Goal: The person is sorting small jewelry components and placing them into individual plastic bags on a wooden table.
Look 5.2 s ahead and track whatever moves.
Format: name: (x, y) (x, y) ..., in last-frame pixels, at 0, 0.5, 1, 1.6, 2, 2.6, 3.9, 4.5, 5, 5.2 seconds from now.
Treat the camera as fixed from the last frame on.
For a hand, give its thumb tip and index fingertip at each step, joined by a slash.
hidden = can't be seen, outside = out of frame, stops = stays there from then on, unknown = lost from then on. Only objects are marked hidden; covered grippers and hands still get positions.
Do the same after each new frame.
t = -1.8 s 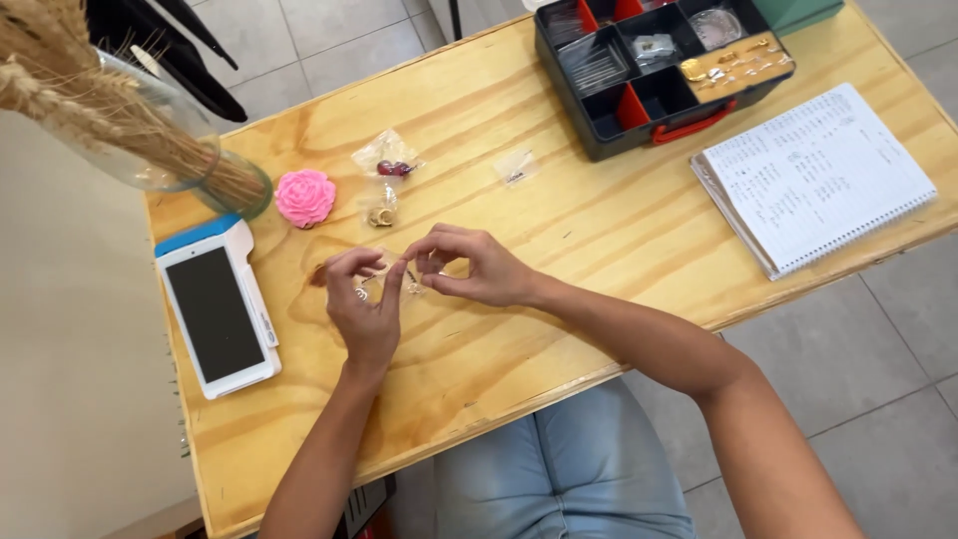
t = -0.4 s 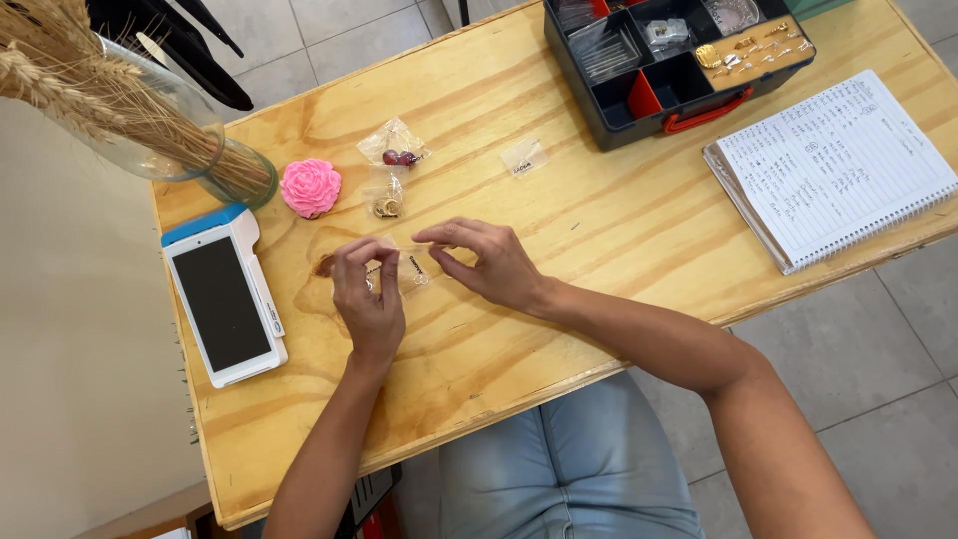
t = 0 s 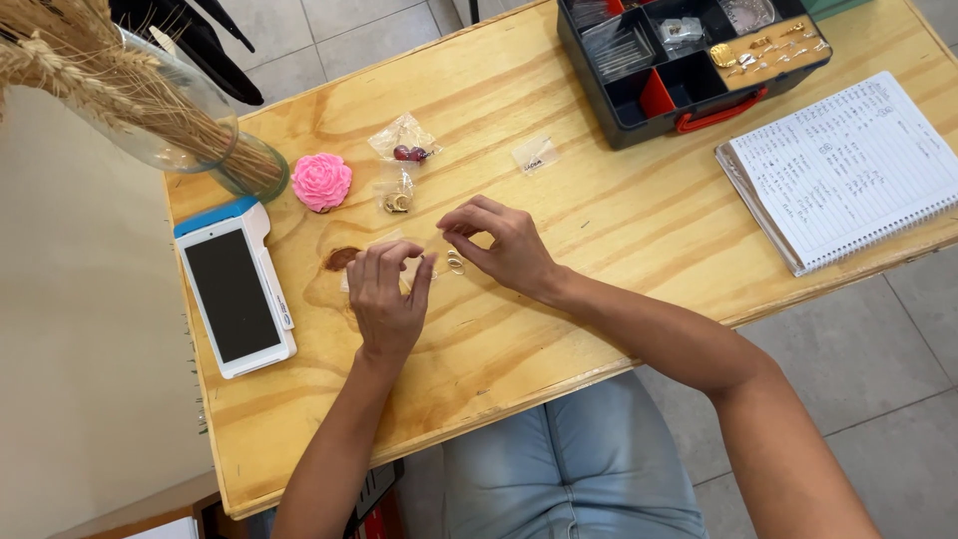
silver hoop earring: (455, 258) (455, 258) (455, 258) (455, 258) (455, 258) (455, 258) hidden (430, 252) hidden hidden
silver hoop earring: (457, 268) (457, 268) (457, 268) (457, 268) (457, 268) (449, 265) hidden (452, 252) (426, 246) hidden
left hand: (429, 250)/(418, 248) (416, 249)/(410, 241) (438, 256)/(414, 242) (410, 247)/(408, 240) (406, 246)/(407, 243) (401, 251)/(390, 244) (430, 252)/(414, 262) (398, 245)/(395, 246) (420, 251)/(424, 256) (419, 251)/(423, 259)
right hand: (446, 233)/(438, 229) (444, 246)/(438, 231) (442, 244)/(440, 228) (436, 245)/(435, 239) (441, 241)/(440, 226) (463, 267)/(462, 255) (448, 221)/(440, 213) (461, 243)/(458, 234) (435, 240)/(440, 238) (439, 231)/(443, 217)

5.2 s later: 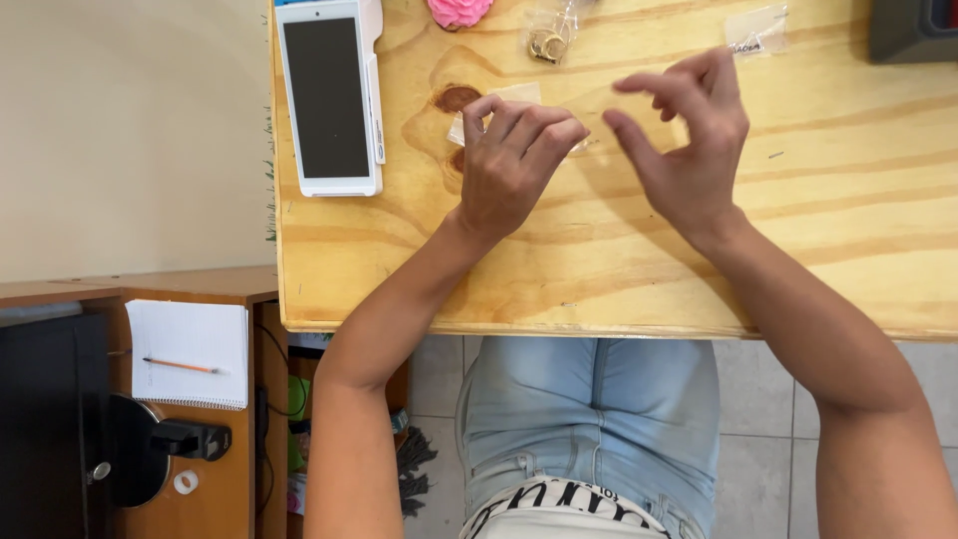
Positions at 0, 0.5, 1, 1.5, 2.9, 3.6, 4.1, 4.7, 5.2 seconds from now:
clear bag with white sticker: hidden (592, 165) (610, 112) (595, 99) (584, 119) (598, 117) (695, 45) (756, 36) (756, 36)
left hand: (574, 118)/(576, 130) (554, 142)/(559, 153) (584, 144)/(558, 99) (564, 110)/(557, 109) (573, 110)/(572, 103) (581, 110)/(599, 100) (569, 95)/(577, 91) (521, 85)/(534, 73) (565, 159)/(535, 116)
right hand: (606, 100)/(623, 81) (604, 136)/(581, 165) (623, 106)/(637, 98) (614, 109)/(631, 74) (618, 106)/(619, 101) (615, 104)/(611, 92) (720, 17)/(726, 13) outside/(824, 8) outside/(763, 45)

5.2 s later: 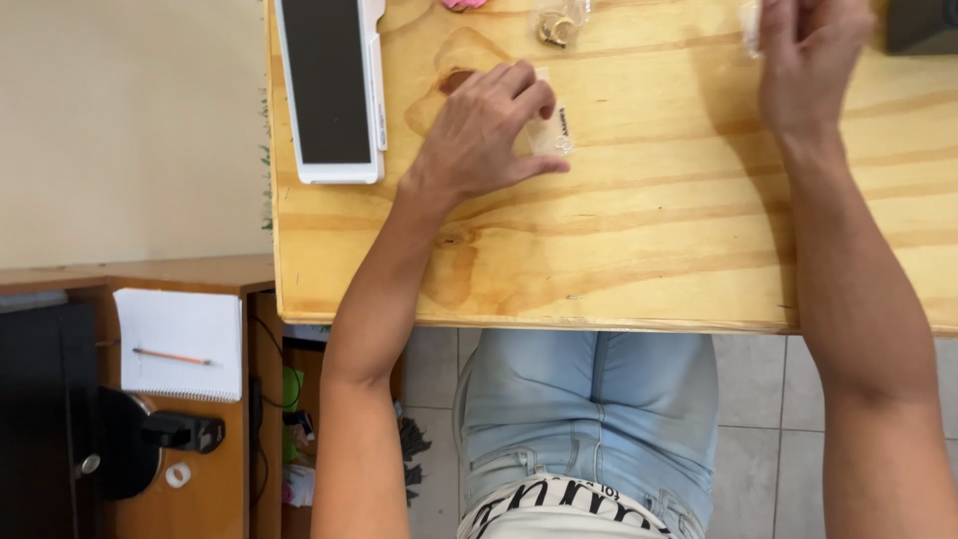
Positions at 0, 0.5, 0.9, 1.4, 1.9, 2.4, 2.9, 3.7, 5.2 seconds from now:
clear bag with black lettering: (549, 132) (565, 126) (588, 117) (591, 117) (590, 155) (601, 138) (601, 104) (605, 117) (603, 118)
left hand: (569, 151)/(540, 105) (561, 149)/(551, 143) (586, 116)/(587, 113) (586, 119)/(577, 119) (567, 123)/(564, 128) (592, 126)/(596, 103) (582, 117)/(576, 110) (586, 116)/(558, 90) (588, 112)/(580, 114)
right hand: outside/(773, 37) (703, 43)/(695, 25) (613, 116)/(613, 76) (608, 115)/(603, 87) (605, 125)/(598, 120) (609, 114)/(611, 106) (627, 96)/(625, 86) (621, 112)/(636, 80) (631, 115)/(633, 91)

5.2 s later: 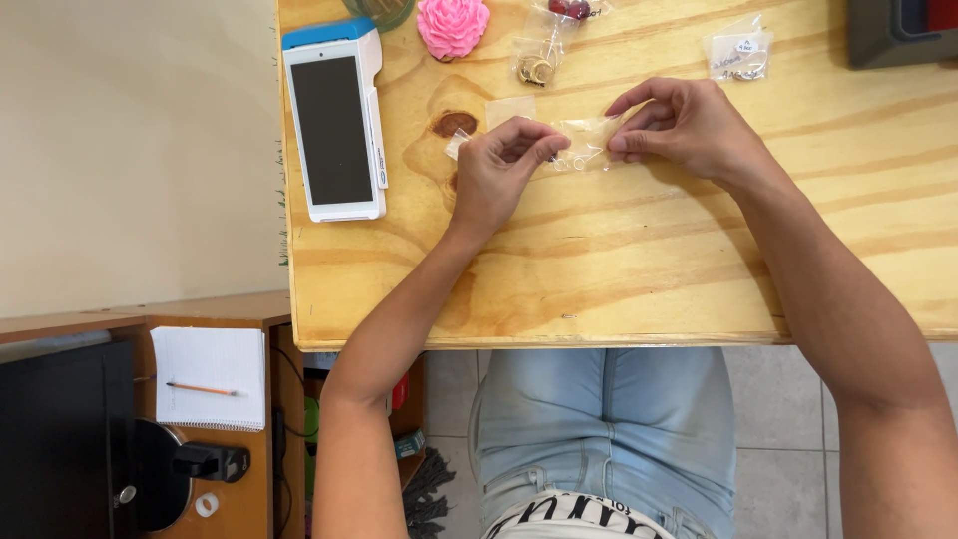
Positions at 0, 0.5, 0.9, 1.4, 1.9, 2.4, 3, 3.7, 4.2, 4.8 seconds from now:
clear bag with black lettering: (582, 145) (587, 142) (592, 139) (525, 114) (553, 92) hidden hidden (579, 130) (580, 135) (580, 142)
left hand: (565, 142)/(558, 144) (569, 141)/(552, 136) (569, 143)/(553, 132) (528, 121)/(509, 104) (553, 124)/(525, 89) (558, 110)/(556, 108) (559, 128)/(563, 116) (565, 136)/(571, 129) (575, 175)/(545, 181) (571, 164)/(552, 160)
right hand: (608, 141)/(609, 119) (609, 134)/(612, 117) (614, 134)/(619, 120) (612, 134)/(616, 112) (597, 141)/(599, 129) (592, 116)/(618, 58) (602, 119)/(603, 117) (594, 133)/(587, 130) (567, 167)/(560, 161) (598, 132)/(596, 129)

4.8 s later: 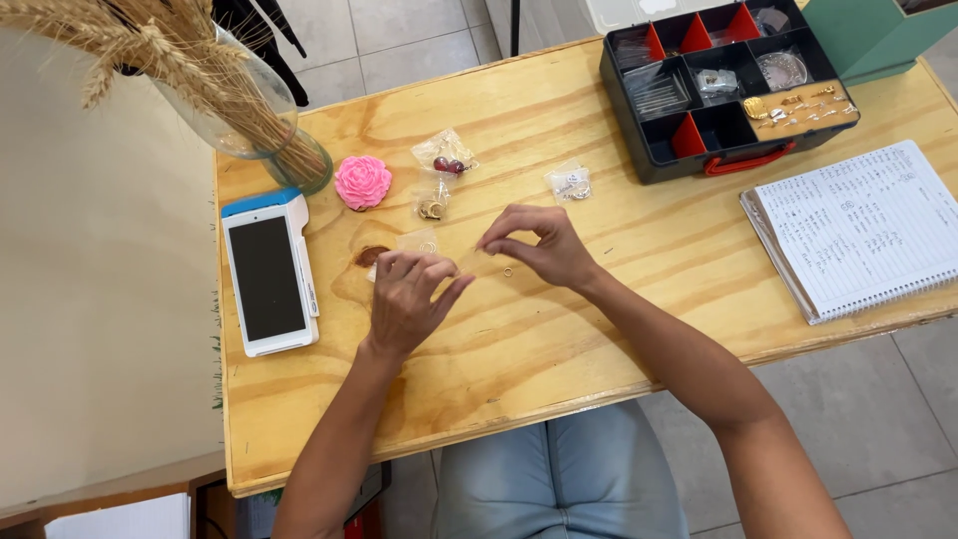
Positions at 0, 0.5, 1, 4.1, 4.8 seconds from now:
left hand: (467, 276)/(452, 275) (463, 268)/(459, 263) (451, 269)/(447, 265) outside/(450, 378) (496, 273)/(474, 255)
right hand: (481, 250)/(479, 248) (469, 279)/(468, 252) (480, 249)/(481, 244) (494, 232)/(490, 229) (487, 244)/(495, 242)

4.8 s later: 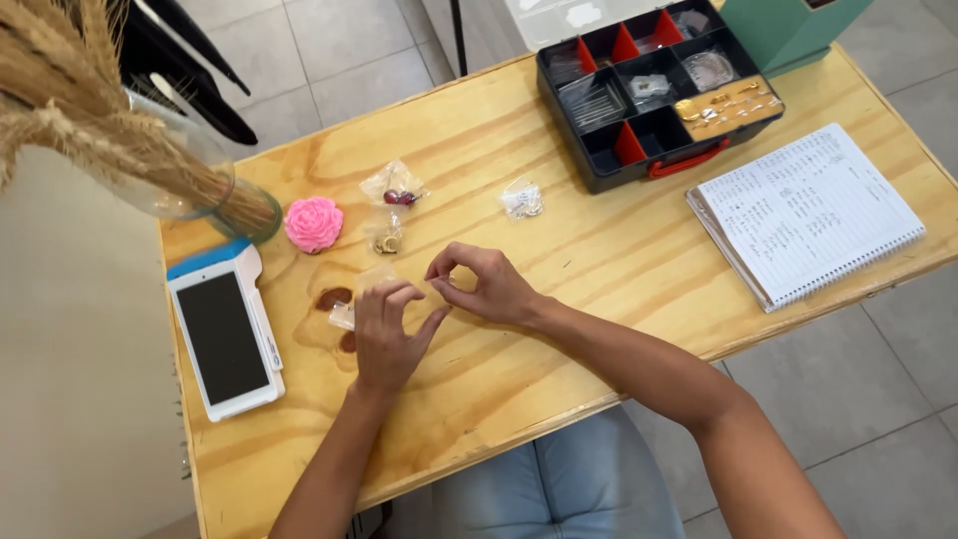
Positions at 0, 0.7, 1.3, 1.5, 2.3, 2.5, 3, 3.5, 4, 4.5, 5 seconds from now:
clear bag with black lettering: hidden hidden (430, 308) (418, 295) (397, 297) (393, 319) (414, 314) (410, 332) (412, 333) (414, 335) hidden
small thin metal hoop: (446, 285) (446, 285) (446, 285) (446, 285) (446, 285) (446, 285) (449, 283) (452, 281) (436, 275) (451, 266) hidden
left hand: (445, 309)/(419, 296) (402, 316)/(400, 313) (411, 290)/(407, 279) (410, 291)/(406, 287) (370, 289)/(375, 287) (375, 294)/(377, 295) (394, 295)/(392, 293) (420, 310)/(401, 301) (427, 311)/(415, 306) (421, 310)/(419, 310) (417, 309)/(412, 308)
right hand: (430, 283)/(438, 280) (439, 269)/(431, 258) (427, 289)/(416, 286) (424, 295)/(415, 278) (491, 224)/(450, 200) (464, 231)/(460, 223) (438, 288)/(443, 284) (453, 286)/(450, 274) (433, 266)/(436, 263) (452, 261)/(449, 256) (473, 304)/(471, 291)

